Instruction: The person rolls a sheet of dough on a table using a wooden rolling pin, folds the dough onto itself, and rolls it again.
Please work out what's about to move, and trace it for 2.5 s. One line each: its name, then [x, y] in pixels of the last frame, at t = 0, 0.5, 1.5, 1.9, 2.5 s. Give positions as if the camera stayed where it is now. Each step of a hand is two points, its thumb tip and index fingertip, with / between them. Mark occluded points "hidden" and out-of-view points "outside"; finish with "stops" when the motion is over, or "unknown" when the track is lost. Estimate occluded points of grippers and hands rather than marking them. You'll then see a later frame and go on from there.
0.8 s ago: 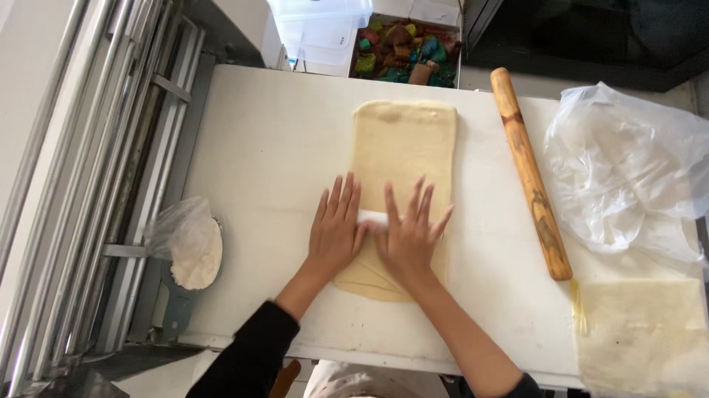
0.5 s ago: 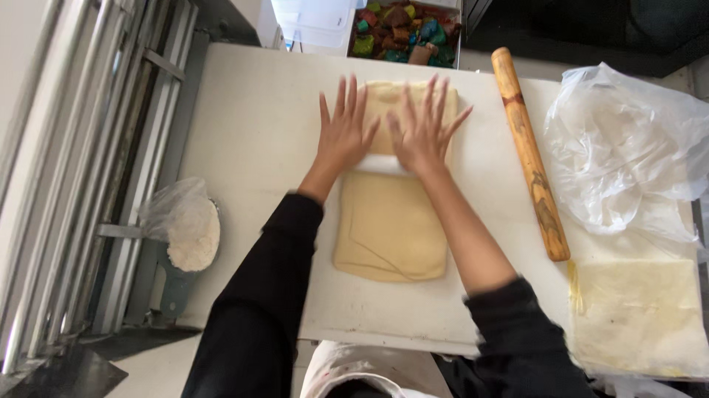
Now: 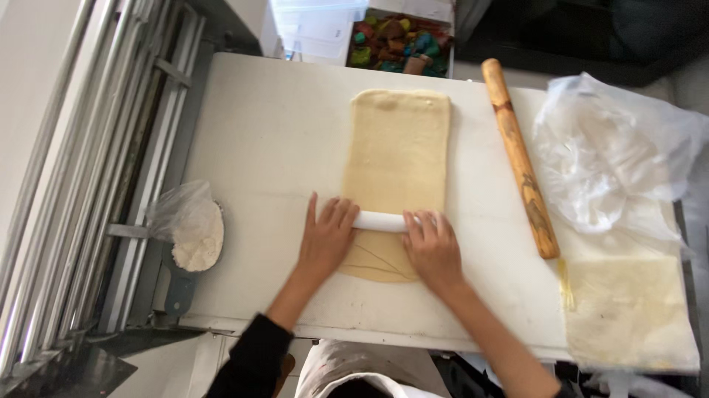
white rolling pin: [380, 222] [397, 189] [381, 214] [381, 262] [381, 219]
left hand: [353, 228]/[353, 205] [408, 124]/[395, 103] [405, 175]/[401, 141] [400, 259]/[389, 225] [372, 198]/[367, 162]
right hand: [403, 238]/[407, 212] [414, 111]/[429, 80] [407, 166]/[420, 135] [398, 262]/[412, 227] [392, 193]/[406, 176]

